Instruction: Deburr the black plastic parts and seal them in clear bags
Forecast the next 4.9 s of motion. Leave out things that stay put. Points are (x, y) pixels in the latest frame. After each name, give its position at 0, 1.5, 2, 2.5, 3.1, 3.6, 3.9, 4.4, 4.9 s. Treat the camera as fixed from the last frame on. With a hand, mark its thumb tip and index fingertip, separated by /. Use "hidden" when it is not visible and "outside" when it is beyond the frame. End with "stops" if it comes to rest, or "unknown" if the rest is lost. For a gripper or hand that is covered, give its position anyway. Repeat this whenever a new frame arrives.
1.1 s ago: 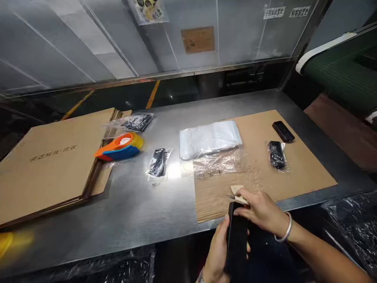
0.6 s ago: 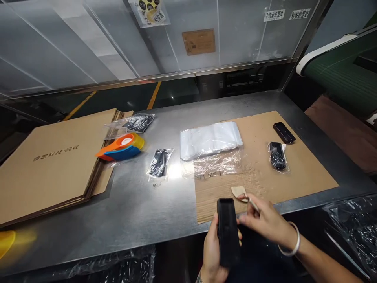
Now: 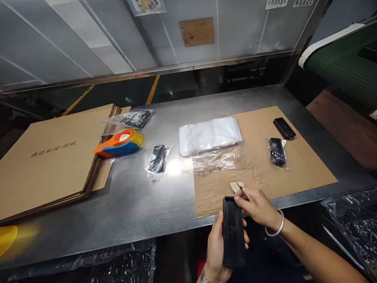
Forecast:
black plastic shell: (233, 232) (220, 198) stops
slim metal craft knife: (247, 197) hidden hidden (272, 175) stops
clear plastic bag: hidden (213, 139) (218, 143) (222, 150) (218, 158) (217, 165) (217, 166) stops
left hand: (224, 211)/(244, 218) (220, 149)/(220, 146) unknown
right hand: (235, 196)/(237, 204) (221, 144)/(222, 141) (220, 144)/(222, 143) (223, 153)/(224, 153) (226, 168)/(226, 172) (229, 164)/(229, 165) (229, 169)/(235, 175) (221, 179)/(224, 183) (228, 198)/(229, 200)

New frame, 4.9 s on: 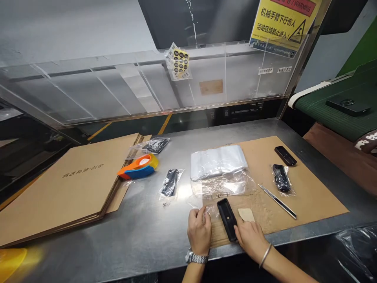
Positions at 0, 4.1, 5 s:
black plastic shell: (228, 219) (240, 212) outside
beige wedge sponge: (246, 215) (250, 211) outside
clear plastic bag: (225, 193) (227, 184) (227, 184)
left hand: (205, 212)/(207, 205) (223, 208)/(237, 206) (232, 270)/(248, 256)
right hand: (237, 224)/(237, 227) (254, 229)/(247, 212) outside/(243, 276)

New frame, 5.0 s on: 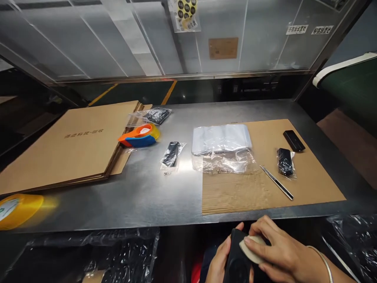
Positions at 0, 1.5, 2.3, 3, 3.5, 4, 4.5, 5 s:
black plastic shell: (238, 258) (236, 246) (237, 228) (240, 239) (227, 228) (218, 216) (225, 217) (226, 214)
beige wedge sponge: (253, 249) (263, 225) (268, 231) (257, 218) (249, 206) (250, 231) (259, 192) (260, 191)
left hand: (228, 235)/(243, 225) (226, 220)/(241, 211) (239, 252)/(239, 208) (249, 259)/(246, 219) (220, 207)/(233, 213) (215, 201)/(217, 203) (215, 201)/(227, 200) (215, 201)/(228, 202)
right hand: (261, 263)/(240, 242) (270, 237)/(257, 213) (274, 243)/(260, 216) (258, 223)/(243, 208) (251, 213)/(243, 197) (254, 237)/(241, 220) (256, 195)/(258, 182) (250, 225)/(242, 220)

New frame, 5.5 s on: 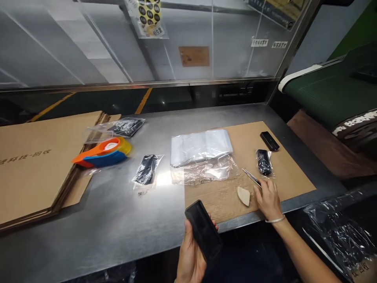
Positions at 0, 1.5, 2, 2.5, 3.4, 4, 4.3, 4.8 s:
black plastic shell: (204, 230) (189, 227) (186, 228) (182, 231) (168, 247) (177, 233) (181, 233) (183, 234)
slim metal craft knife: (255, 180) (222, 259) (221, 258) (221, 259) (215, 263) (225, 233) (225, 242) (227, 242)
left hand: (194, 220)/(205, 212) (167, 221)/(184, 201) (163, 226)/(182, 204) (157, 231)/(174, 209) (138, 264)/(155, 225) (154, 234)/(170, 212) (162, 225)/(177, 208) (160, 228)/(177, 209)
right hand: (255, 188)/(254, 183) (223, 259)/outside (223, 259)/(238, 277) (222, 263)/outside (231, 261)/(216, 252) (234, 234)/(225, 228) (228, 245)/(221, 230) (227, 245)/(221, 231)

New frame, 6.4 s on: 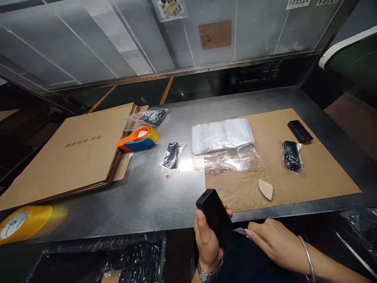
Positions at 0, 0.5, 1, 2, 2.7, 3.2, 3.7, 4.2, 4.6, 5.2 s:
black plastic shell: (216, 218) (234, 222) (246, 229) (258, 257) (252, 249) (245, 239) (242, 238) (256, 257) (259, 258) (262, 256)
slim metal craft knife: (249, 234) (251, 235) (248, 252) (263, 211) (271, 217) (263, 232) (260, 233) (277, 225) (284, 229) (274, 230)
left hand: (198, 208)/(220, 205) (227, 200)/(241, 201) (239, 206)/(249, 223) (245, 220)/(270, 247) (237, 219)/(259, 229) (231, 213)/(254, 224) (229, 213)/(249, 219) (245, 225)/(273, 279) (248, 227)/outside (247, 223)/(276, 274)
right hand: (248, 232)/(254, 247) (243, 241)/(252, 246) (242, 261)/(253, 257) (251, 214)/(255, 222) (254, 210)/(258, 220) (255, 250)/(249, 215) (251, 254)/(245, 209) (263, 236)/(256, 232) (268, 240)/(264, 237) (263, 236)/(254, 223)

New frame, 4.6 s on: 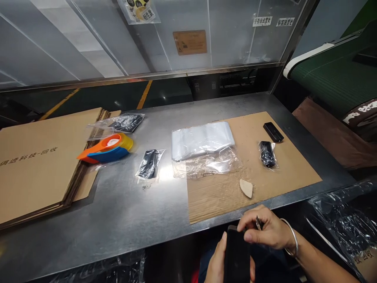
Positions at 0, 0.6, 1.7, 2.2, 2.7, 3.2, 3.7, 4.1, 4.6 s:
black plastic shell: (237, 256) (241, 254) (234, 252) (223, 227) (230, 238) (230, 239) (233, 242) stops
slim metal craft knife: (259, 223) (251, 226) (252, 219) (256, 225) (238, 228) (239, 228) (237, 226) (237, 225) (237, 219)
left hand: (228, 228)/(253, 279) (228, 224)/(254, 268) (227, 225)/(243, 233) (211, 219)/(211, 208) (224, 230)/(219, 216) (224, 232)/(218, 217) (226, 234)/(222, 220) (225, 233)/(223, 220) (225, 235)/(226, 220)
right hand: (244, 237)/(242, 235) (240, 234)/(232, 223) (244, 231)/(244, 230) (254, 235)/(238, 215) (239, 231)/(233, 226) (239, 227)/(233, 224) (238, 228)/(231, 225) (236, 226)/(232, 224) (237, 221)/(232, 220)

